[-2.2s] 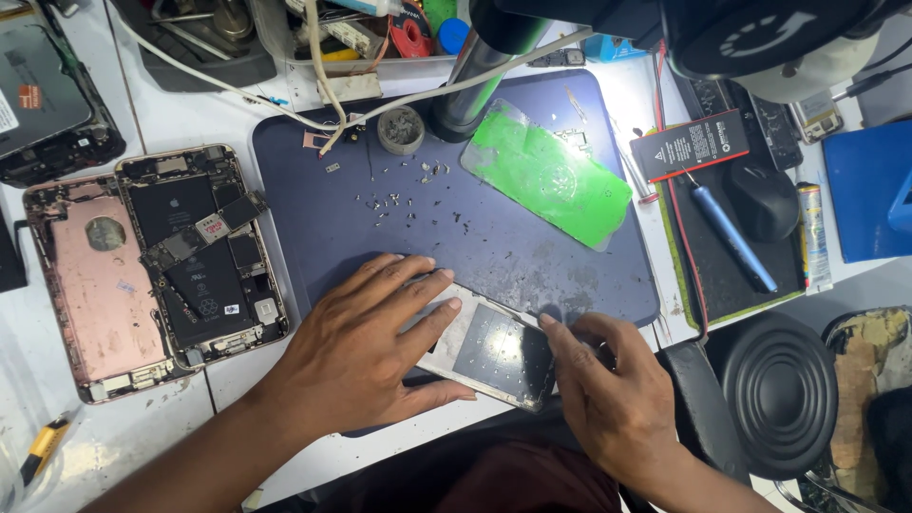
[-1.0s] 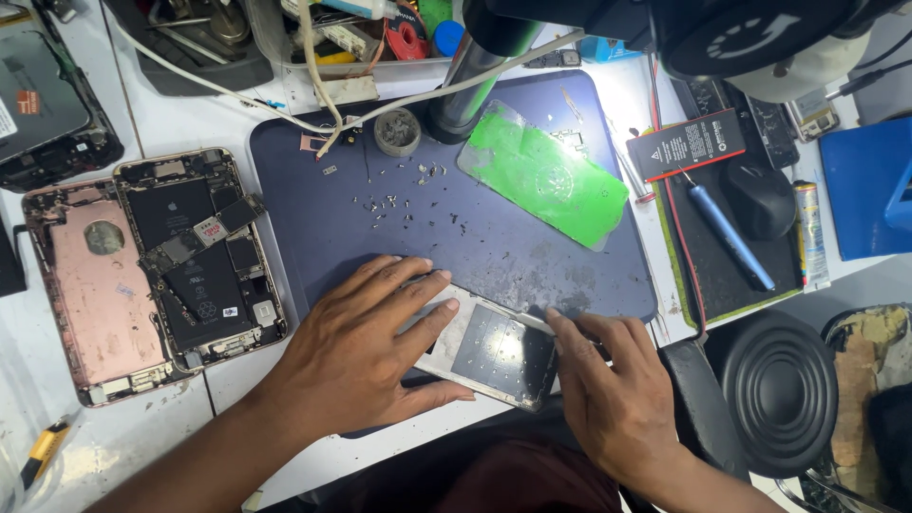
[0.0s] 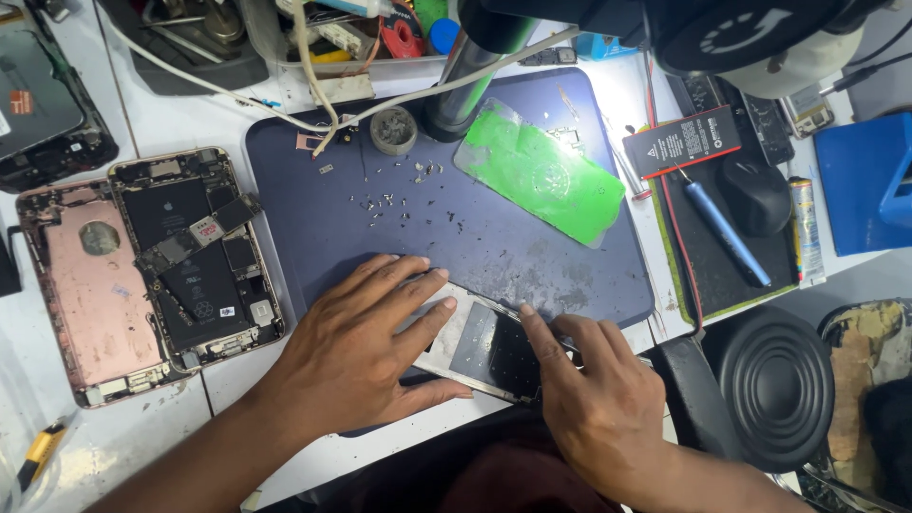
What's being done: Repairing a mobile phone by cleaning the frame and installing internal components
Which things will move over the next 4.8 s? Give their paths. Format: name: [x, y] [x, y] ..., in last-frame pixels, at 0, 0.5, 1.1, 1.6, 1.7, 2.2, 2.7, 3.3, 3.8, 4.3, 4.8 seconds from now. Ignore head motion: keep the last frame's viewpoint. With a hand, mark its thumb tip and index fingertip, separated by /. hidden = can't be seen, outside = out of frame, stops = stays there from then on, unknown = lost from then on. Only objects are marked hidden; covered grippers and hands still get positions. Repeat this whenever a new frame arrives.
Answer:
metal tweezers: [564, 343] [558, 335] [573, 335] [564, 333] [567, 333] [571, 339] [570, 338] [561, 333] [558, 333] [556, 325] [542, 307]
left hand: [476, 391]/[450, 302] [474, 393]/[451, 302] [474, 394]/[451, 302] [475, 393]/[450, 303] [476, 392]/[451, 302] [476, 392]/[450, 302] [476, 395]/[450, 304] [475, 392]/[450, 304] [475, 391]/[451, 304] [476, 392]/[451, 302] [476, 338]/[457, 284]
right hand: [556, 336]/[525, 304] [544, 331]/[527, 302] [548, 332]/[535, 298] [534, 333]/[537, 303] [546, 334]/[537, 303] [551, 332]/[531, 306] [538, 324]/[531, 299] [535, 327]/[525, 296] [541, 328]/[518, 297] [530, 322]/[519, 292] [554, 317]/[537, 291]

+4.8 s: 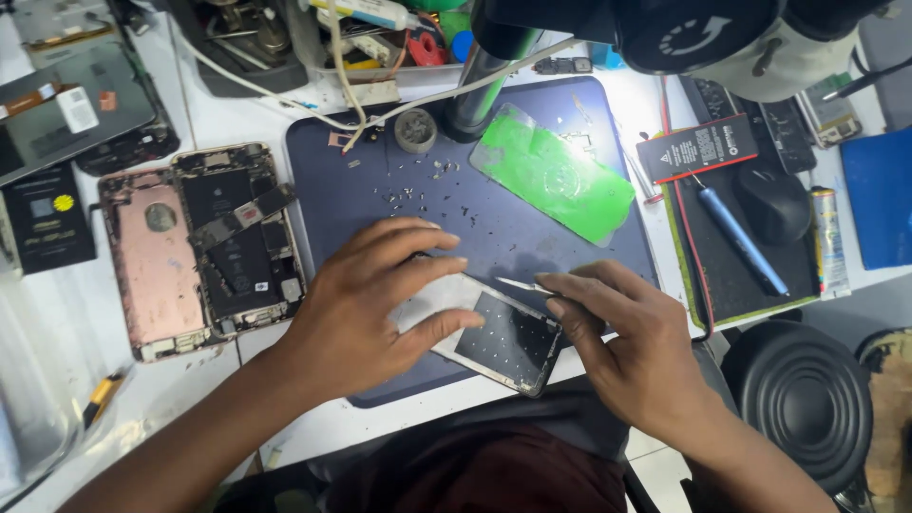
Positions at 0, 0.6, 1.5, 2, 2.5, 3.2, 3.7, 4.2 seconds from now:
phone frame with black rim: [477, 328] [477, 328] [477, 328] [477, 328] [498, 339] [501, 270] [497, 316] [481, 311]
metal tweezers: [539, 289] [491, 251] [352, 220] [407, 193] [358, 207] stops
left hand: [479, 318]/[463, 267] [475, 256]/[470, 256] [405, 221]/[413, 188] [400, 208]/[399, 188] [513, 389]/[498, 301] [507, 320]/[463, 233] [493, 333]/[482, 281] [487, 309]/[473, 276]
right hand: [554, 302]/[539, 278] [506, 272]/[499, 259] [484, 240]/[489, 202] [550, 332]/[559, 336] [507, 218]/[531, 221] [586, 239]/[551, 256] [550, 277]/[548, 259] [512, 274]/[507, 228]

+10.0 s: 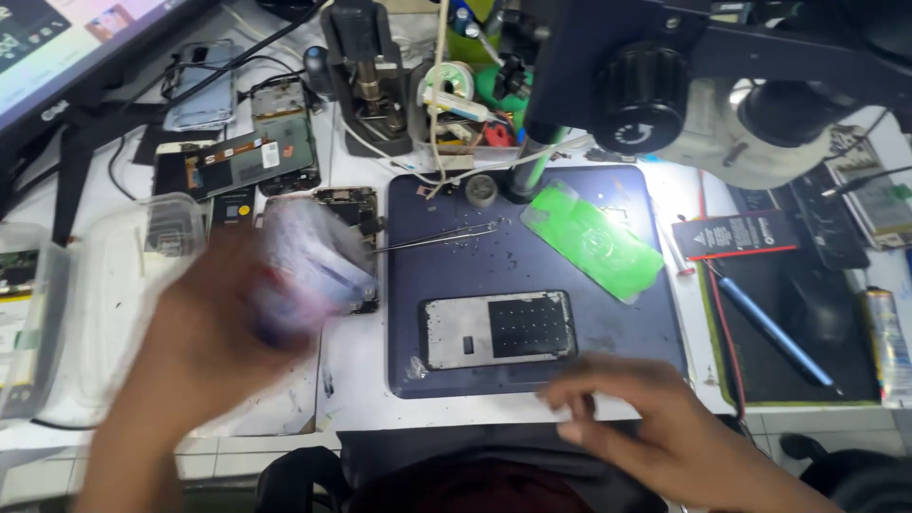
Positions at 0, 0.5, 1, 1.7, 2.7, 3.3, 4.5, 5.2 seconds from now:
phone frame with black rim: [497, 329] [497, 329] [497, 329] [497, 329] [518, 327] [480, 309] [536, 320] [530, 325]
pastel LCD screen package: [306, 271] [470, 391] [344, 330] [167, 249] stops
black replacement LCD screen: hidden hidden [630, 323] [620, 340] [787, 315] [590, 347] [551, 334] [542, 325]
left hand: [296, 340]/[291, 264] [456, 405]/[512, 347] [338, 372]/[340, 262] [583, 363]/[578, 354] [512, 348]/[505, 304] [441, 291]/[485, 262] [550, 349]/[539, 277] [540, 343]/[543, 278]
right hand: [560, 425]/[542, 406] [523, 401]/[551, 413] [746, 314]/[749, 302] [727, 313]/[719, 252] [781, 390]/[748, 278] [595, 403]/[590, 300] [555, 389]/[558, 298] [548, 392]/[557, 317]

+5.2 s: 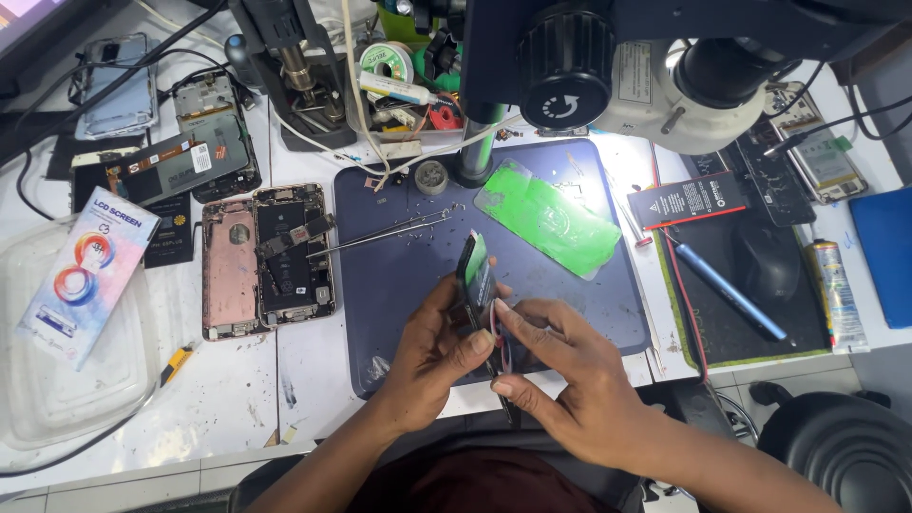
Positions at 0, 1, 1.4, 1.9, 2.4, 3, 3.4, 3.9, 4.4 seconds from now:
phone frame with black rim: [479, 316] [478, 324] [480, 327] [515, 316] [563, 295] [592, 281] [496, 328] [486, 333] [476, 332]
pastel LCD screen package: [86, 275] [86, 275] [86, 275] [86, 275] [19, 253] [475, 313] [490, 292] stops
left hand: [487, 336]/[490, 267] [469, 309]/[487, 261] [477, 313]/[477, 267] [339, 266]/[304, 223] [111, 218]/[10, 278] [427, 318]/[385, 319] [379, 316]/[365, 326] [467, 381]/[440, 303] [463, 384]/[433, 302]
right hand: [500, 384]/[501, 307] [504, 358]/[484, 289] [507, 359]/[480, 293] [547, 351]/[531, 302] [601, 325]/[588, 274] [636, 312]/[622, 257] [519, 307]/[492, 288] [497, 280]/[495, 260] [458, 224]/[465, 222]

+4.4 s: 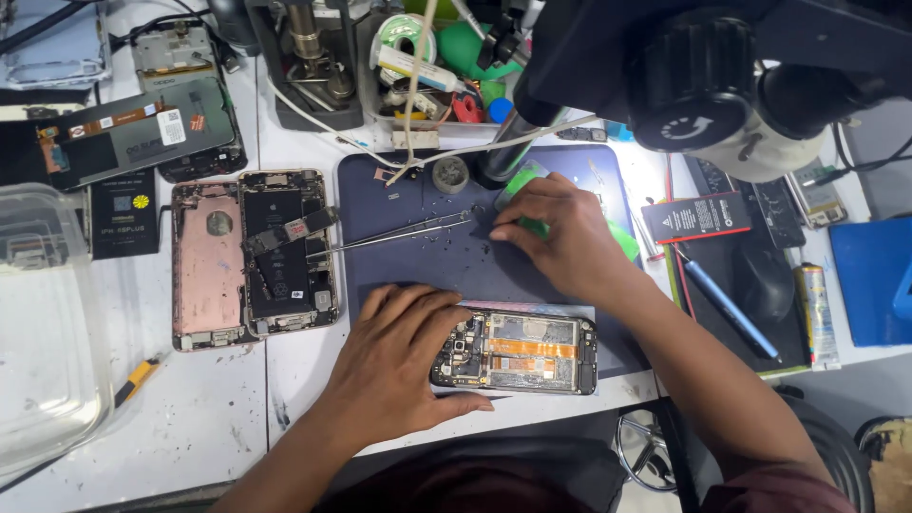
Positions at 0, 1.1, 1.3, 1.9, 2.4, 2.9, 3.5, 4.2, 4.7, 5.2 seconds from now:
phone frame with black rim: [513, 352] [493, 346] [496, 345] [499, 343] [502, 343] [511, 350] [525, 349] [515, 349] stops
left hand: [497, 407]/[465, 316] [487, 384]/[468, 323] [485, 384]/[474, 329] [486, 383]/[471, 333] [480, 379]/[472, 335] [480, 382]/[473, 338] [489, 391]/[496, 372] [485, 385]/[486, 368] stops
right hand: [490, 230]/[496, 228] [510, 387]/[505, 356] [507, 377]/[494, 359] [509, 381]/[487, 356] [495, 411]/[485, 366] [477, 440]/[487, 368] [779, 179]/[808, 161] [868, 185]/[883, 179] [828, 179]/[827, 177] [842, 177]/[838, 190]

